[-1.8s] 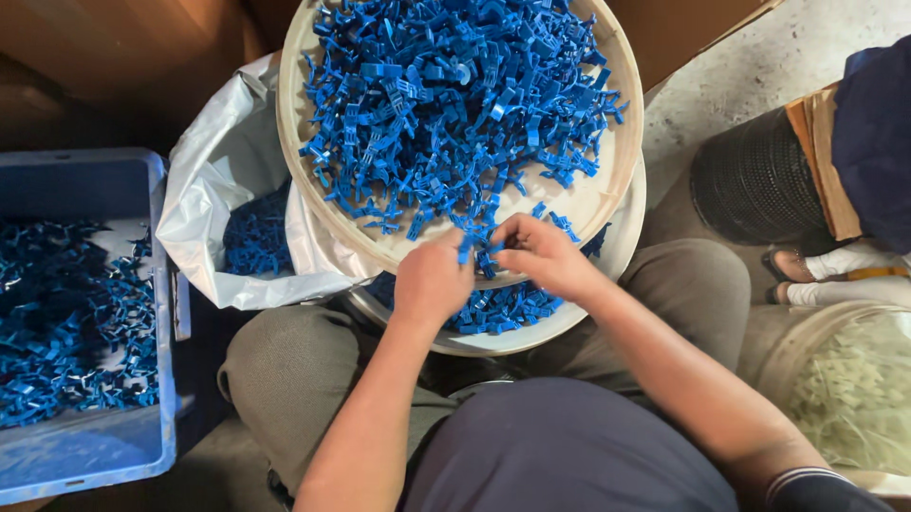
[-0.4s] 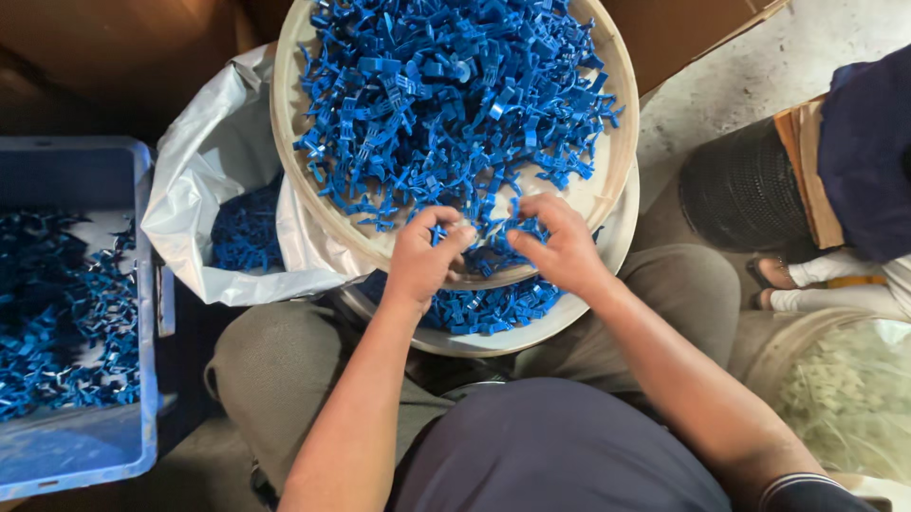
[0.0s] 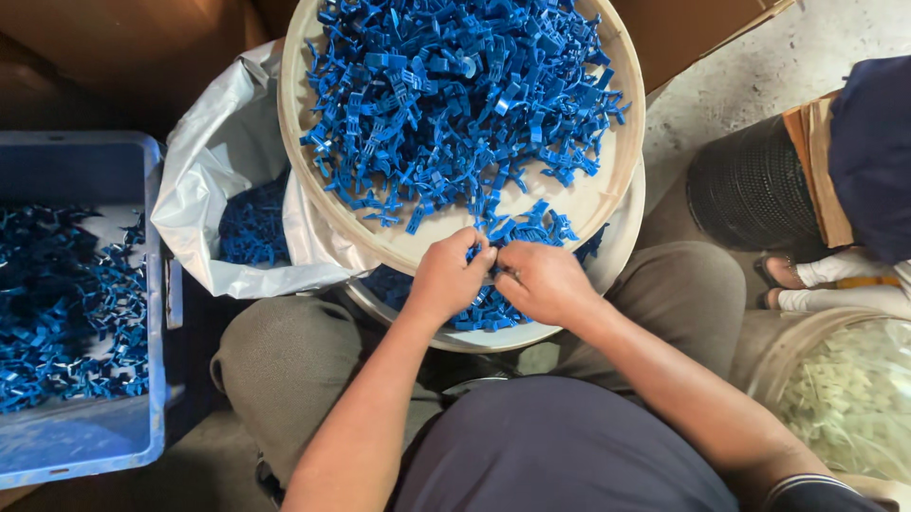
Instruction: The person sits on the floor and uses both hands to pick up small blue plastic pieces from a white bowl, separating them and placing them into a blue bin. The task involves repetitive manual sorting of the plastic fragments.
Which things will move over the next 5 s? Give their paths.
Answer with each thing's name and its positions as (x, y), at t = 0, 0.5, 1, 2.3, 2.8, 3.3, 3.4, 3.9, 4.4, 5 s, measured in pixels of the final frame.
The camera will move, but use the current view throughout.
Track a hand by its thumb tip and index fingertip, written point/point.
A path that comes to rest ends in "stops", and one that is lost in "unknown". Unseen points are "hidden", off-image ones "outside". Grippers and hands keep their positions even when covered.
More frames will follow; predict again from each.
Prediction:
handful of blue plastic pieces: (471, 253) (438, 227) (457, 247) (450, 231) (471, 244) (433, 230) (431, 230) (430, 230) (415, 219) (431, 224)
cluster of blue plastic clips: hidden hidden hidden hidden hidden (508, 240) (507, 240) (493, 243) (508, 265) hidden
left hand: (489, 253)/(481, 253) (462, 220)/(458, 213) (486, 242)/(476, 250) (473, 223)/(470, 225) (489, 240)/(490, 232) (429, 204)/(428, 202) (434, 204)/(429, 198) (441, 206)/(432, 196) (446, 203)/(432, 200) (446, 197)/(434, 200)
right hand: (500, 276)/(507, 269) (493, 219)/(476, 207) (492, 244)/(480, 231) (490, 240)/(490, 225) (503, 231)/(511, 225) (527, 245)/(531, 196) (514, 259)/(518, 196) (508, 258)/(509, 221) (518, 306)/(506, 281) (464, 255)/(457, 228)

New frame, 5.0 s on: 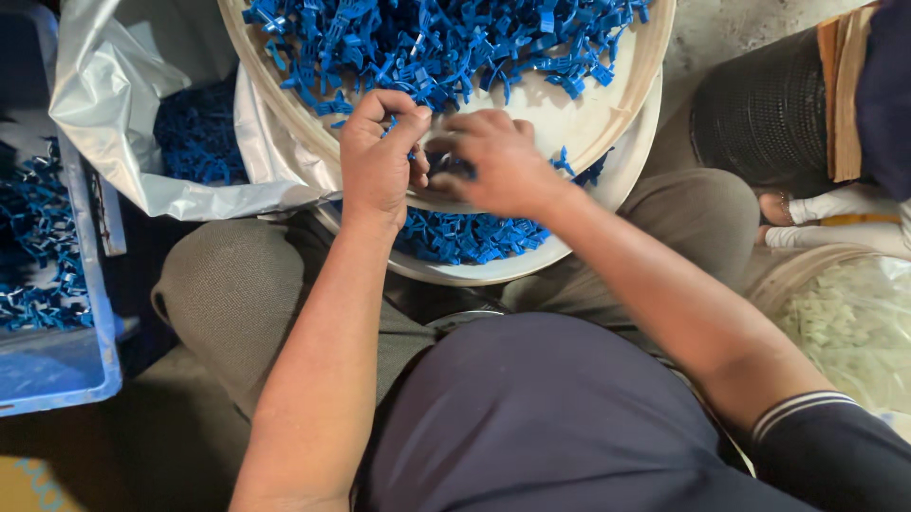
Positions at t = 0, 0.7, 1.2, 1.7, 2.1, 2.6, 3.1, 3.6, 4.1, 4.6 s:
handful of blue plastic pieces: (408, 142) (393, 134) (369, 130) (351, 124) (352, 126) (205, 118) hidden hidden hidden hidden
left hand: (427, 108)/(413, 112) (414, 113)/(407, 114) (400, 106)/(386, 110) (371, 94)/(365, 102) (374, 98)/(364, 105) (164, 67)/(175, 72) (308, 27)/(280, 2) (471, 121)/(486, 83) (486, 152)/(484, 145) (485, 132)/(498, 114)
right hand: (446, 183)/(439, 149) (500, 238)/(498, 225) (550, 174)/(557, 153) (411, 214)/(406, 167) (491, 217)/(487, 196) (512, 254)/(509, 239) (513, 247)/(500, 223) (543, 186)/(540, 176) (518, 200)/(515, 169) (534, 158)/(533, 135)

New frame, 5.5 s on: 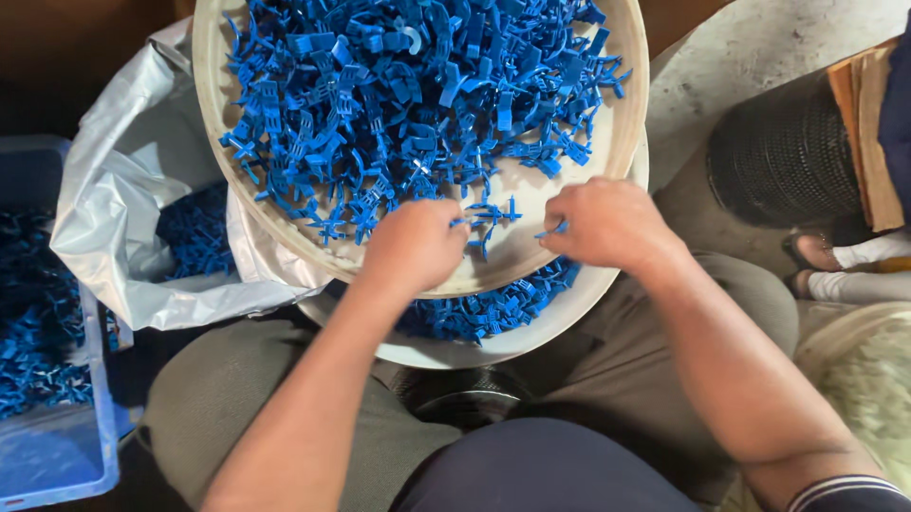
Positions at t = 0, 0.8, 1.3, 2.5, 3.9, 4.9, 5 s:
handful of blue plastic pieces: (457, 223) (438, 211) (453, 235) (483, 232) (424, 212) (456, 212) (458, 213)
left hand: (465, 232)/(458, 234) (467, 209)/(463, 206) (487, 231)/(465, 247) (497, 245)/(469, 257) (453, 198)/(446, 196) (476, 210)/(464, 224) (476, 213)/(466, 229)
right hand: (540, 241)/(554, 220) (493, 248)/(499, 228) (490, 238)/(493, 222) (489, 216)/(497, 199) (490, 215)/(492, 191) (485, 242)/(481, 206) (483, 240)/(481, 204)

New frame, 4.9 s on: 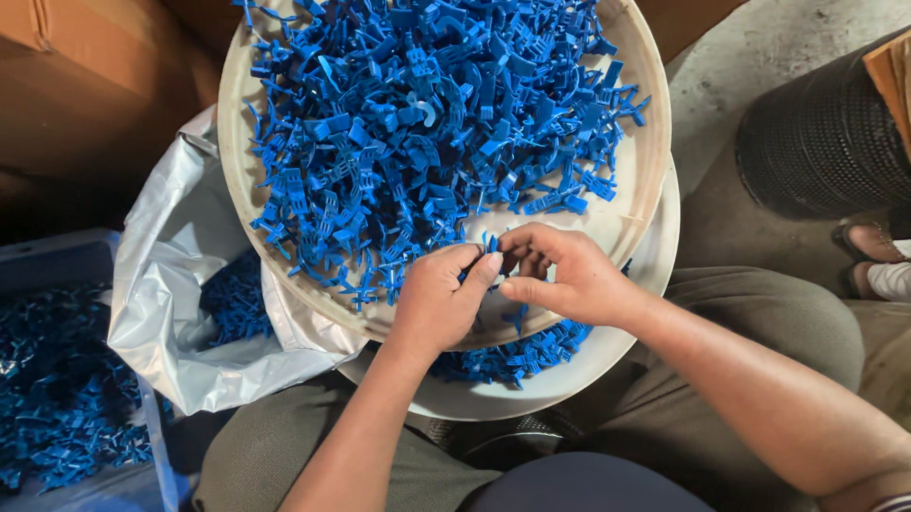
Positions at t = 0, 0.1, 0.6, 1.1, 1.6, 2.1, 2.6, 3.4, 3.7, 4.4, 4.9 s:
handful of blue plastic pieces: (477, 260) (479, 262) (475, 265) (478, 276) (483, 272) (449, 256) (406, 271) (456, 277) (474, 291) (397, 276) (386, 256)
left hand: (497, 259)/(486, 271) (497, 262)/(488, 275) (487, 262)/(484, 270) (488, 265)/(498, 277) (508, 273)/(498, 280) (437, 228)/(446, 243) (389, 211)/(408, 226) (499, 284)/(478, 269) (499, 288)/(498, 305) (405, 233)/(403, 231) (411, 229)/(412, 236)
right hand: (508, 287)/(502, 250) (506, 285)/(501, 249) (510, 294)/(499, 252) (507, 285)/(514, 237) (512, 258)/(510, 255) (546, 262)/(547, 258) (483, 297)/(491, 267) (483, 258)/(498, 235) (504, 232)/(506, 235) (514, 278)/(519, 261) (481, 294)/(474, 274)

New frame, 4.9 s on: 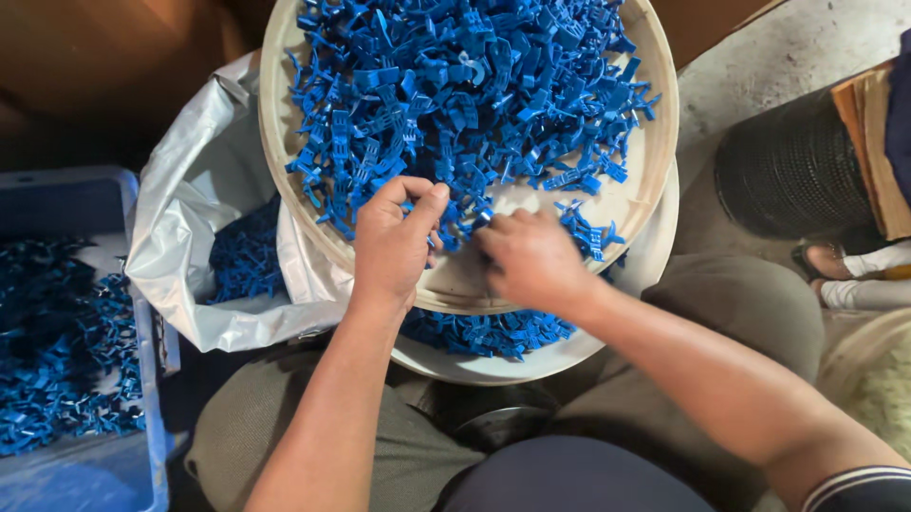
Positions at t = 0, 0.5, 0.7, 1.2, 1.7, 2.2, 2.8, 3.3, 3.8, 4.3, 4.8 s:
handful of blue plastic pieces: (416, 213) (427, 217) (426, 224) (426, 224) (426, 223) (426, 223) (414, 220) (404, 217) (469, 236) (435, 262) (437, 252)
left hand: (444, 189)/(442, 198) (463, 199)/(456, 203) (466, 210)/(456, 223) (474, 270)/(467, 273) (485, 233)/(489, 247) (468, 210)/(459, 221) (456, 187)/(453, 213) (442, 204)/(435, 213) (497, 232)/(482, 243) (457, 206)/(454, 228) (449, 205)/(447, 215)
right hand: (494, 266)/(489, 246) (498, 265)/(493, 244) (505, 255)/(515, 244) (509, 276)/(521, 261) (520, 243)/(538, 236) (506, 260)/(509, 231) (528, 259)/(540, 243) (493, 262)/(493, 238) (504, 245)/(501, 222) (542, 272)/(548, 263) (519, 251)/(526, 241)

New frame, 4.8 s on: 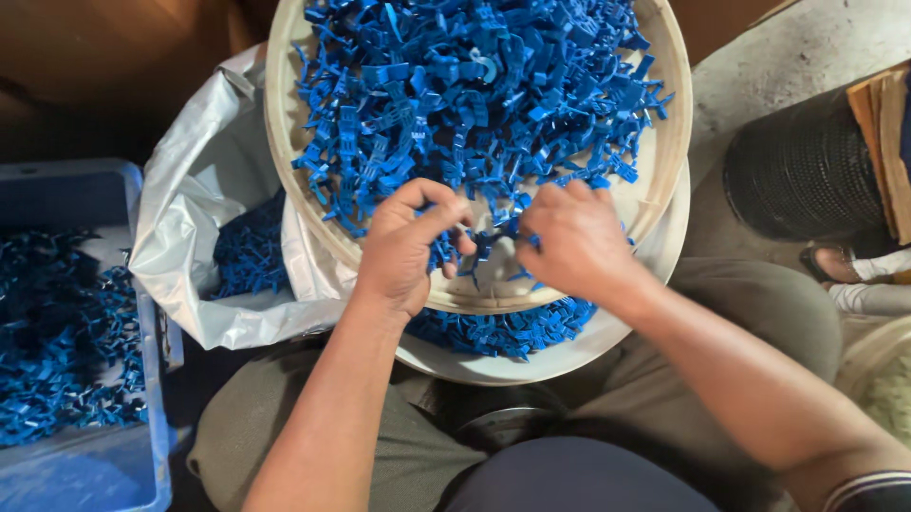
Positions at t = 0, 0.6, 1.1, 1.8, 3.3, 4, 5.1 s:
handful of blue plastic pieces: (443, 247) (484, 237) (455, 230) (448, 241) (451, 243) (458, 251) (161, 222)
left hand: (455, 199)/(453, 210) (494, 250)/(478, 255) (484, 227)/(482, 238) (470, 214)/(463, 217) (456, 209)/(464, 195) (470, 207)/(474, 210) (201, 197)/(194, 194)
right hand: (525, 246)/(532, 237) (534, 274)/(537, 265) (529, 236)/(538, 217) (515, 249)/(509, 236) (516, 247)/(515, 232) (487, 250)/(496, 241) (492, 244)/(483, 219)

